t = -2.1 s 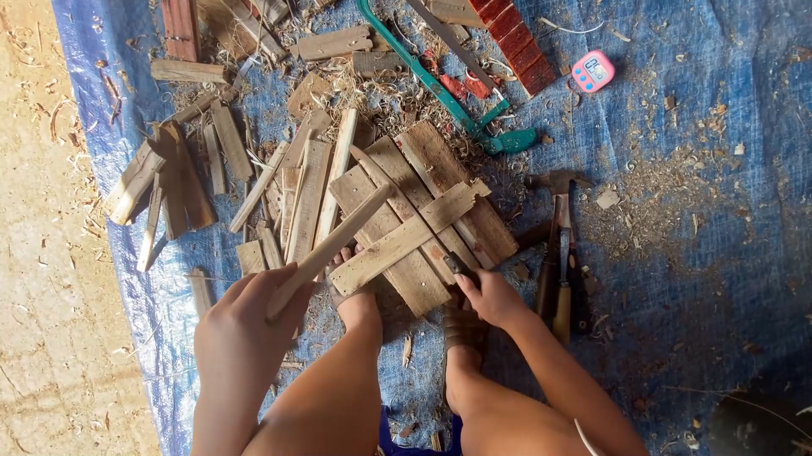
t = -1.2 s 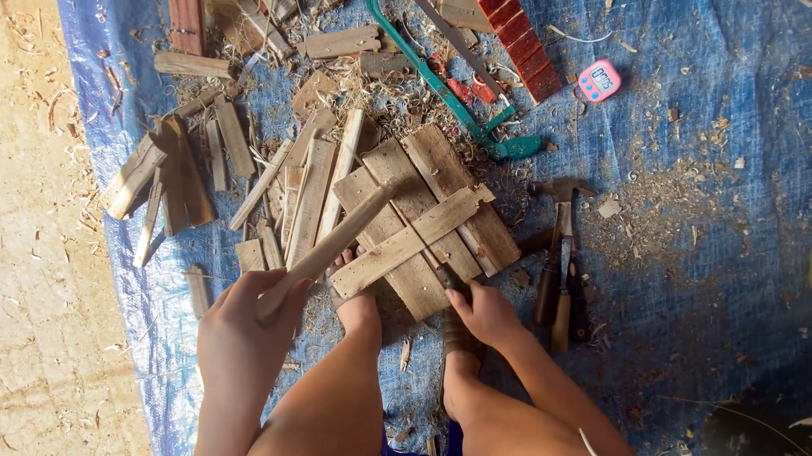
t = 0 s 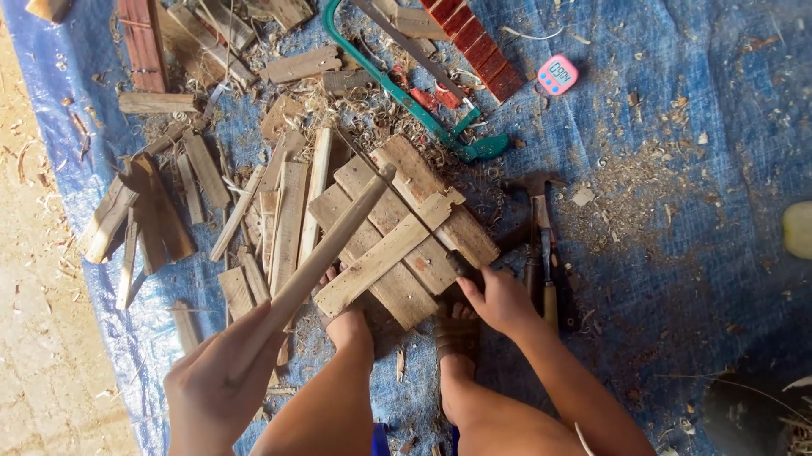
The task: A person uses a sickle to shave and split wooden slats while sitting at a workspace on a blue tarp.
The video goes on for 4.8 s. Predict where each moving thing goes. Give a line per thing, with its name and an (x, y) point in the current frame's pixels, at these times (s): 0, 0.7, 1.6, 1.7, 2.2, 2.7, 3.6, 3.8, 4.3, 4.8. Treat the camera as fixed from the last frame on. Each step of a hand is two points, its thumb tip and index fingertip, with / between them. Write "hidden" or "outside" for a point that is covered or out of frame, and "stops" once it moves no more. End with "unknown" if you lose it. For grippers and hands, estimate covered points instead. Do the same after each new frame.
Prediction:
long-handled sickle: (439, 242) (492, 232) (526, 293) (526, 285) (521, 282) (520, 288) (419, 264) (415, 260) (395, 263) (395, 265)
long wooden slat: (317, 262) (339, 235) (353, 236) (358, 229) (364, 229) (368, 212) (343, 197) (321, 208) (296, 219) (305, 236)
left hand: (278, 341)/(266, 311) (269, 344)/(253, 305) (334, 218)/(302, 251) (336, 220)/(313, 234) (349, 208)/(319, 223) (390, 207)/(336, 163) (348, 173)/(305, 171) (302, 188)/(271, 191) (268, 202)/(244, 215) (285, 236)/(255, 242)
right hand: (462, 281)/(477, 289) (499, 266)/(503, 291) (536, 326)/(541, 338) (538, 319)/(544, 330) (532, 318)/(530, 335) (528, 322)/(524, 348) (439, 294)/(442, 324) (431, 290)/(439, 323) (414, 291)/(422, 319) (421, 297)/(427, 308)

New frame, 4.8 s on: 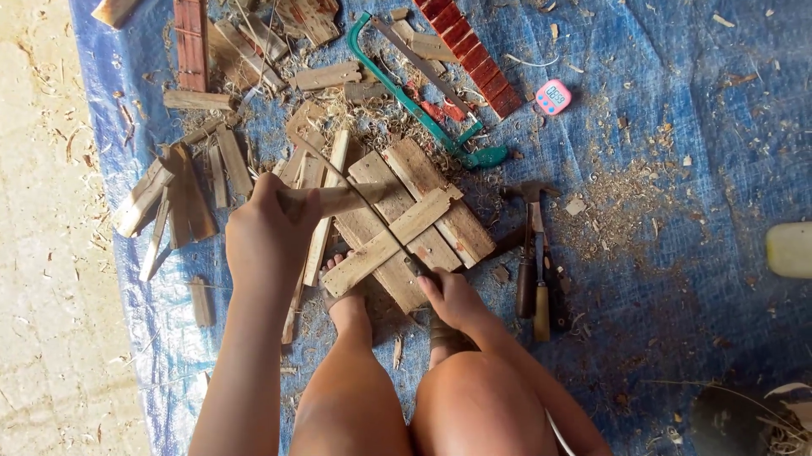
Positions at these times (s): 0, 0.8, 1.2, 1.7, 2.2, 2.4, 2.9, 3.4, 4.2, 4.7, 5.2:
long-handled sickle: (401, 248) (397, 241) (411, 232) (409, 233) (420, 237) (422, 236) (421, 233) (423, 235) (421, 237) (458, 229) (474, 230)
long wooden slat: (327, 201) (322, 205) (325, 207) (321, 214) (314, 237) (298, 259) (253, 258) (257, 272) (253, 268) stops
left hand: (311, 199)/(286, 202) (287, 206)/(262, 210) (299, 210)/(278, 214) (298, 227)/(282, 224) (285, 268)/(266, 258) (220, 310)/(234, 312) (230, 321)/(246, 319) (257, 337)/(249, 359) (348, 278)/(324, 266) (338, 280)/(325, 275) (338, 262)/(326, 257)
right hand: (423, 276)/(427, 291) (416, 267)/(426, 278) (424, 259)/(433, 277) (425, 261)/(433, 278) (426, 258)/(441, 276) (430, 257)/(441, 279) (431, 257)/(440, 280) (429, 258)/(439, 280) (431, 259)/(438, 274) (470, 252)/(466, 274) (482, 253)/(482, 273)

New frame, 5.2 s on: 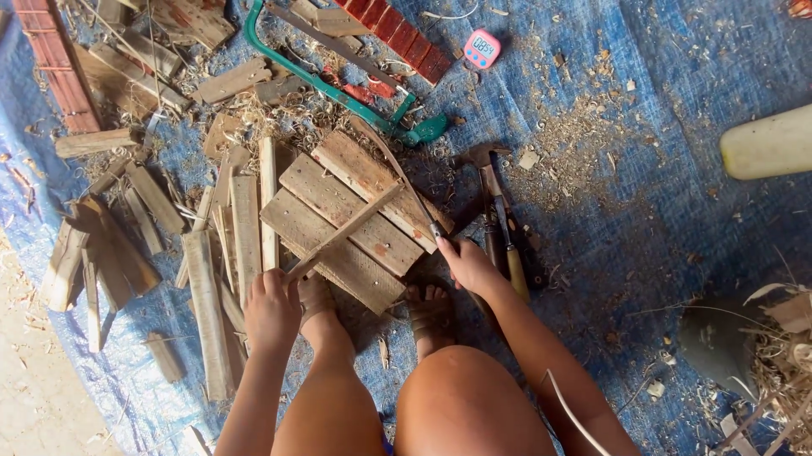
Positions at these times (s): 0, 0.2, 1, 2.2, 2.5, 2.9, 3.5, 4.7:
long-handled sickle: (428, 215) (428, 218) (427, 214) (430, 208) (437, 194) (428, 215) (446, 176) (465, 172)
notched wooden slat: (343, 234) (345, 230) (360, 218) (355, 216) (355, 219) (353, 220) (356, 216) (362, 217)
left hand: (296, 282)/(281, 280) (304, 275)/(297, 264) (345, 247)/(328, 250) (345, 245)/(327, 247) stops
right hand: (440, 238)/(447, 256) (440, 240)/(445, 256) (439, 239)/(451, 246) (445, 237)/(445, 259) (449, 229)/(453, 252) (442, 240)/(448, 257) (459, 210)/(459, 236) (473, 206)/(472, 233)

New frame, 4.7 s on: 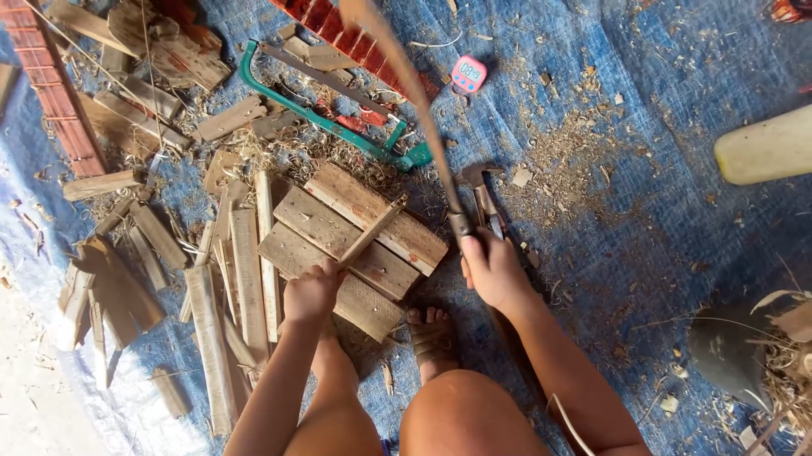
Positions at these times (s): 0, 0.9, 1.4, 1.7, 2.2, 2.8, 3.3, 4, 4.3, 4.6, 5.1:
long-handled sickle: (453, 203) (438, 245) (437, 248) (436, 249) (435, 246) (416, 223) (405, 247) (432, 200) (419, 243) (416, 234) (419, 246)
notched wooden slat: (357, 248) (348, 249) (335, 245) (333, 243) (345, 251) (347, 250) (345, 251) (354, 240) stops
left hand: (345, 274)/(326, 275) (347, 276)/(321, 274) (349, 293)/(326, 256) (329, 276)/(322, 258) (338, 275)/(323, 267) (345, 274)/(325, 271) (345, 267)/(328, 264) (352, 262)/(333, 256) stops
right hand: (462, 237)/(463, 262) (454, 268)/(461, 287) (453, 269)/(462, 293) (454, 269)/(461, 293) (452, 270)/(459, 294) (446, 257)/(456, 272) (431, 272)/(438, 293) (457, 241)/(457, 257) (438, 268)/(450, 287) (437, 263)/(448, 283) (437, 274)/(449, 294)

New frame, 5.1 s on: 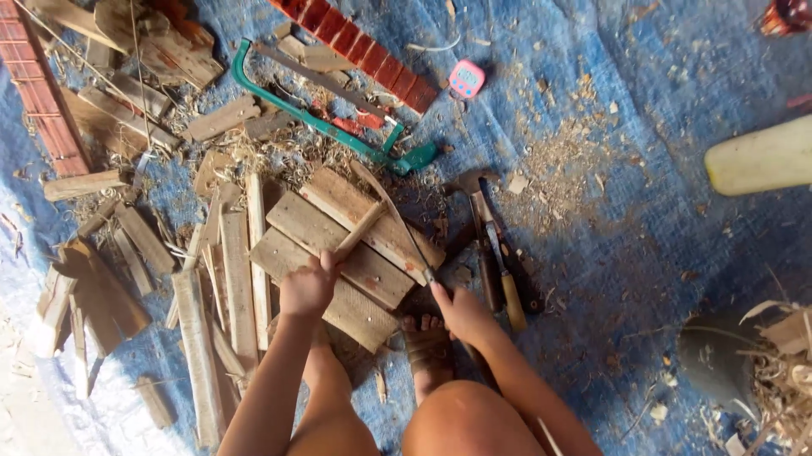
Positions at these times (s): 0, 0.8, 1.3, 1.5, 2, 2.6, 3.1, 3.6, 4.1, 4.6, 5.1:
long-handled sickle: (422, 260) (453, 252) (434, 275) (434, 275) (434, 275) (434, 275) (434, 275) (450, 265) (459, 244) (424, 255) (406, 221)
notched wooden slat: (345, 247) (340, 273) (355, 277) (356, 277) (350, 276) (351, 275) (343, 260) (345, 251) stops
small wood splinter: hidden hidden hidden (395, 238) (385, 262) (481, 243) hidden hidden hidden hidden hidden
left hand: (345, 268)/(323, 265) (347, 287)/(332, 291) (353, 303)/(338, 298) (352, 305)/(337, 300) (352, 301)/(336, 297) (350, 302)/(331, 301) (346, 278)/(326, 283) (347, 265)/(332, 264) stops
right hand: (436, 284)/(446, 304) (468, 280)/(492, 279) (420, 250)/(435, 216) (400, 246)/(406, 228) (393, 272)/(399, 267) (486, 251)/(479, 243) (486, 256)/(512, 228) (443, 283)/(456, 270) (450, 277)/(455, 278) (432, 268)/(443, 277) (446, 244)/(453, 249)

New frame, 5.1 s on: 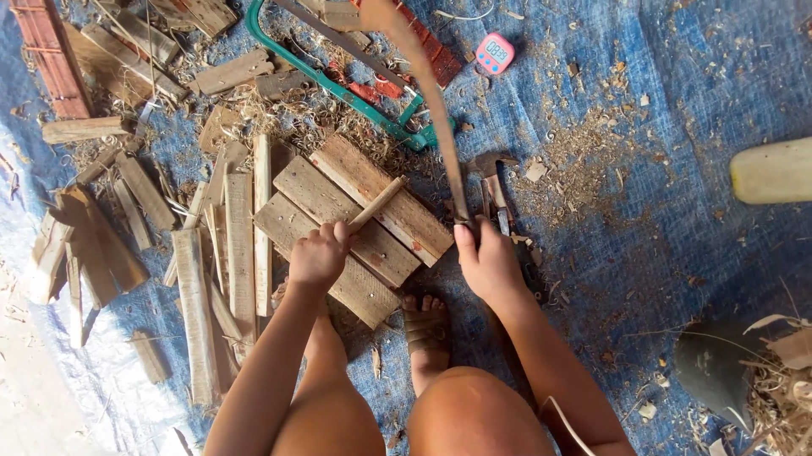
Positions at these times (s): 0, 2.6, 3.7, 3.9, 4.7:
long-handled sickle: (458, 199) (457, 308) (426, 242) (430, 237) (453, 234)
notched wooden slat: (357, 223) (330, 271) (356, 224) stops
left hand: (355, 244)/(337, 239) (193, 417)/(191, 424) (353, 241)/(333, 231) (359, 238)/(334, 229) (358, 239)/(328, 233)
right hand: (460, 228)/(466, 233) (428, 261)/(443, 275) (439, 252)/(450, 263) (442, 251)/(450, 260) (434, 244)/(448, 265)

